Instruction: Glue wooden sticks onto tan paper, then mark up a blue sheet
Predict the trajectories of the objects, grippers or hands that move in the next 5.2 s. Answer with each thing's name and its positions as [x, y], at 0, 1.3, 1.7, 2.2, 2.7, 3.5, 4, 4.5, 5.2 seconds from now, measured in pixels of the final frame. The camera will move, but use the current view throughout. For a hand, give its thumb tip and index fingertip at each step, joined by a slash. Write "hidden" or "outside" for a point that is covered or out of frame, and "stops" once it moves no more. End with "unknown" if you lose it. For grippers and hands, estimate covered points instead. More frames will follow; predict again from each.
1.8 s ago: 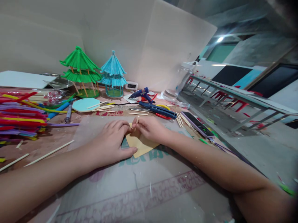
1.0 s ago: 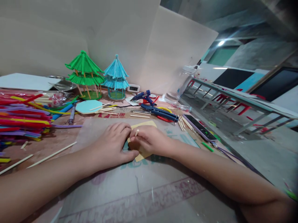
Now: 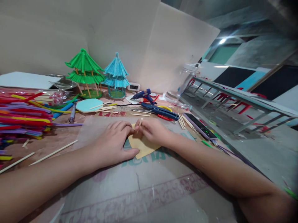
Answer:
short wooden stick: [139, 125] [147, 121] [158, 120] [152, 120] [116, 108] hidden hidden hidden hidden
short wooden stick: [140, 115] [140, 115] [140, 115] [140, 115] [140, 115] [140, 115] [140, 115] [152, 119] [149, 127]
left hand: [137, 150]/[133, 138] [136, 127]/[135, 132] [126, 122]/[122, 132] [134, 132]/[131, 136] [135, 143]/[136, 140] [135, 141]/[136, 140] [135, 140]/[136, 140] [135, 142]/[137, 140] [137, 138]/[138, 141]
right hand: [136, 129]/[136, 133] [148, 114]/[147, 120] [156, 105]/[158, 120] [149, 118]/[151, 122] [125, 106]/[125, 106] [145, 114]/[143, 112] [143, 115]/[142, 117] [149, 118]/[150, 122] [144, 127]/[147, 130]

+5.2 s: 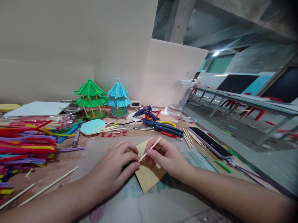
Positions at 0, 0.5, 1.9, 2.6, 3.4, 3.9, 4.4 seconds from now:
left hand: [139, 162]/[140, 165] [139, 162]/[141, 167] [140, 166]/[141, 171] [139, 164]/[139, 171] [139, 165]/[139, 172] [138, 161]/[140, 169] [139, 164]/[141, 167]
right hand: [144, 151]/[148, 152] [144, 151]/[146, 153] [144, 154]/[145, 156] [165, 122]/[163, 122] [156, 119]/[152, 118] [152, 137]/[148, 132] [149, 138]/[148, 147]

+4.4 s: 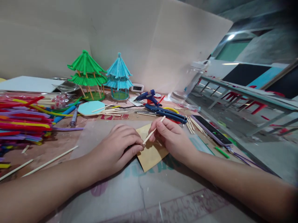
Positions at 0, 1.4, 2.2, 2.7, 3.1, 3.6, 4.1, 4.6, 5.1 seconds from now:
short wooden stick: [154, 131] [160, 126] [155, 132] [153, 132] [146, 142] [131, 134] [133, 125] [134, 125] [119, 124]
blue cutting shears: [165, 113] [165, 113] [165, 113] [165, 113] [165, 113] [164, 111] [161, 104] [156, 122] [151, 135]
left hand: [142, 146]/[143, 149] [140, 145]/[138, 139] [143, 147]/[145, 148] [143, 146]/[145, 148] [139, 147]/[148, 147] [129, 136]/[138, 138] [132, 128]/[139, 126] [133, 126]/[137, 130] [143, 135]/[140, 130]
right hand: [155, 121]/[152, 130] [162, 115]/[159, 125] [156, 123]/[154, 131] [154, 123]/[153, 131] [149, 137]/[146, 141] [168, 114]/[166, 108] [166, 114]/[162, 102] [166, 130]/[152, 117] [161, 134]/[149, 121]

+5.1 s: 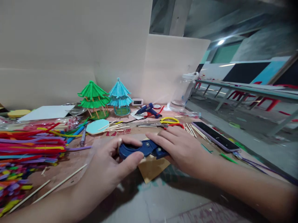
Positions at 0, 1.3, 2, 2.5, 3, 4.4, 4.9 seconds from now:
short wooden stick: [120, 141] [87, 141] [115, 158] [127, 153] [136, 148] [141, 165] [141, 164]
blue cutting shears: [148, 149] [128, 152] [150, 146] [155, 144] [152, 149] [154, 160] [154, 159]
left hand: [141, 149]/[138, 145] [121, 139]/[116, 144] [148, 162]/[136, 148] [133, 146]/[151, 145] [136, 152]/[144, 155] [126, 158]/[137, 166] [127, 160]/[138, 168]
right hand: [159, 146]/[147, 135] [152, 186]/[142, 127] [160, 151]/[149, 124] [155, 152]/[150, 133] [158, 152]/[150, 137] [162, 152]/[155, 142] [162, 152]/[155, 142]

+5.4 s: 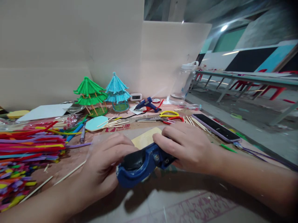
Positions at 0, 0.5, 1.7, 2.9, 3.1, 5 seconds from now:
short wooden stick: [138, 157] [138, 156] [138, 159] [140, 149] [141, 152] hidden
blue cutting shears: [151, 160] [152, 152] [152, 154] [153, 146] [152, 148] [153, 153]
left hand: [128, 156]/[140, 164] [124, 152]/[136, 156] [122, 155]/[138, 158] [134, 149]/[150, 136] [131, 151]/[149, 141] [129, 156]/[139, 160]
right hand: [162, 147]/[153, 140] [162, 145]/[152, 134] [162, 147]/[152, 136] [159, 144]/[152, 130] [159, 144]/[152, 133] [162, 144]/[154, 136]

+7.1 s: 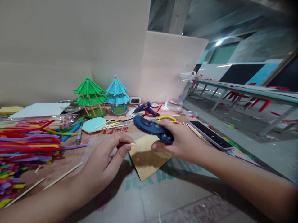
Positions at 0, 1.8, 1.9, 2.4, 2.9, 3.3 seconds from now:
short wooden stick: [132, 144] [139, 163] [139, 163] [139, 163] [136, 154] [133, 146]
blue cutting shears: [156, 129] [152, 156] [152, 157] [152, 157] [155, 159] [156, 137]
left hand: [127, 144]/[133, 147] [129, 158]/[140, 162] unknown
right hand: [151, 144]/[153, 128] [163, 149]/[156, 139] [163, 149]/[156, 139] [165, 147]/[157, 142] [161, 147]/[157, 138] [152, 147]/[154, 133]

